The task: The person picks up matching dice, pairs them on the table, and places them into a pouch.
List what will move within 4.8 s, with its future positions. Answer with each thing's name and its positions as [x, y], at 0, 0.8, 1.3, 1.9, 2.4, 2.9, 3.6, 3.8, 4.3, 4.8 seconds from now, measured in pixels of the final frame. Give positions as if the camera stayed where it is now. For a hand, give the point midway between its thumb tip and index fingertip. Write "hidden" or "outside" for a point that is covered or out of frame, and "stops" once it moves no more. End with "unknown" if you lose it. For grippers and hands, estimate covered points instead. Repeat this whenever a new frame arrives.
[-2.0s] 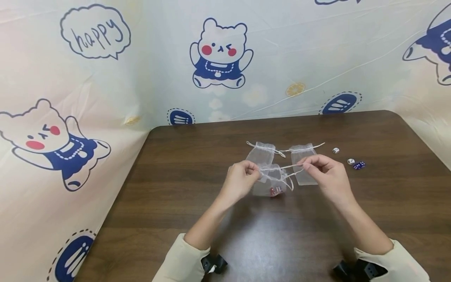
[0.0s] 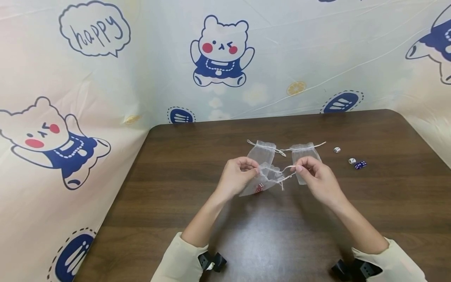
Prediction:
sheer drawstring pouch with red dice: [263, 180] [263, 183] [265, 179] [268, 178] [266, 178] [260, 171] [214, 172] stops
left hand: [252, 171] [251, 166] [252, 167] [241, 165] [226, 160] [217, 158] [169, 152] [169, 152] [178, 159] [229, 136]
right hand: [290, 168] [293, 166] [298, 164] [309, 160] [316, 158] [316, 157] [259, 149] [245, 149] [243, 150] [290, 114]

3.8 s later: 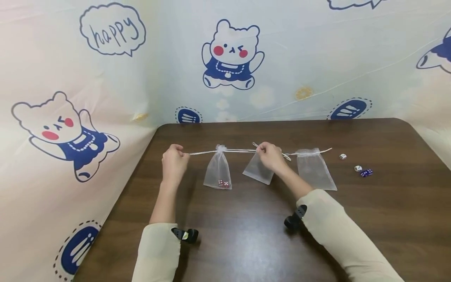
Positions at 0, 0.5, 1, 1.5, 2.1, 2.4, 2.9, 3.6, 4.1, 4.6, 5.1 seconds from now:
sheer white drawstring pouch: [259, 167] [259, 167] [259, 167] [269, 163] stops
white die: [358, 168] [358, 168] [358, 168] [358, 168] [358, 168] [358, 168] [357, 168] [363, 158] [337, 166] [311, 182] [302, 196]
left hand: [176, 151] [184, 159] [236, 138] [264, 163] [266, 172] stops
right hand: [251, 151] [249, 152] [298, 117] [327, 135] [358, 159] [359, 168] [354, 171] [360, 160] [336, 170] [308, 186] [299, 197]

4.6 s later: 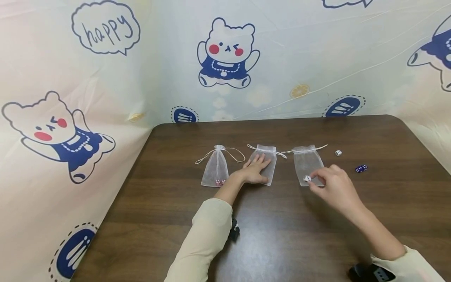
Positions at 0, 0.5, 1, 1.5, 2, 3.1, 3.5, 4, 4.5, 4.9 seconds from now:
white die: [307, 179] [298, 193] [300, 199] stops
white die: [338, 153] [338, 153] [338, 153] [338, 153] hidden [337, 153] [338, 153] [339, 150] [337, 141] [325, 140]
right hand: [305, 182] [296, 194] [298, 202] [300, 203] [326, 147] [335, 153] [334, 156] [335, 153] [335, 143] [323, 143]

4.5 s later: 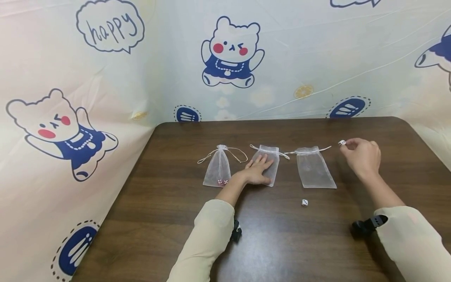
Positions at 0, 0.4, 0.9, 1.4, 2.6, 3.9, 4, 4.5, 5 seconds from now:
sheer white drawstring pouch: [266, 164] [266, 164] [266, 164] [266, 164] [266, 164] [272, 143] [276, 140] [300, 160] [301, 160]
white die: [342, 143] [330, 142] [310, 149] [292, 174] [289, 201] stops
right hand: [340, 145] [328, 144] [308, 152] [289, 176] [292, 192] [301, 168] [301, 163] [300, 153] [302, 154]

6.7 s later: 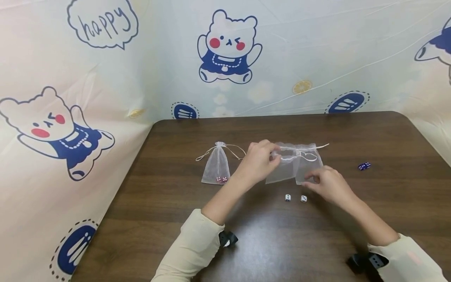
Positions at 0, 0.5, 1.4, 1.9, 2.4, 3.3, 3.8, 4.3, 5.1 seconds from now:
sheer white drawstring pouch: [283, 164] [283, 164] [281, 166] [281, 168] [282, 170] [278, 159] [275, 159] [274, 161] [274, 163]
white die: [304, 198] [303, 198] [319, 158] [328, 141] [310, 140] hidden hidden [267, 175] [268, 177]
white die: [288, 197] [288, 197] [288, 197] [288, 197] [288, 197] [288, 197] [288, 197] [287, 198] [296, 171]
left hand: [273, 154] [272, 153] [272, 155] [272, 156] [274, 158] [267, 151] [264, 150] stops
right hand: [298, 182] [298, 199] [315, 162] [327, 142] [307, 141] [295, 154] [284, 182] [282, 198] [293, 173]

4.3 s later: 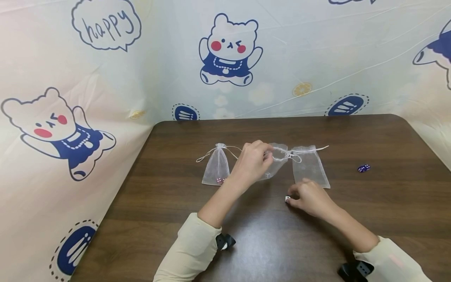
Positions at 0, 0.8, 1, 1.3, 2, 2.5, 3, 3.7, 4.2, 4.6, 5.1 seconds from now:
sheer white drawstring pouch: [275, 162] [274, 165] [274, 165] [275, 166] [279, 168] [280, 168] [282, 168] [281, 165] [282, 163] [283, 165] [286, 170]
white die: [267, 175] [269, 178] [268, 178] [268, 178] [272, 181] [274, 181] [277, 180] [276, 178] [272, 177] [275, 177] [287, 180]
white die: [288, 199] [296, 172] [302, 163] [313, 151] [318, 137] [302, 142] [294, 148] [281, 174] [276, 174] [280, 174] [291, 177]
left hand: [264, 152] [264, 154] [264, 154] [264, 154] [269, 156] [271, 157] [273, 156] [272, 154] [271, 154] [274, 155] [279, 159]
right hand: [283, 200] [293, 175] [299, 166] [310, 155] [315, 138] [299, 144] [292, 149] [300, 145] [303, 155] [298, 164] [306, 160]

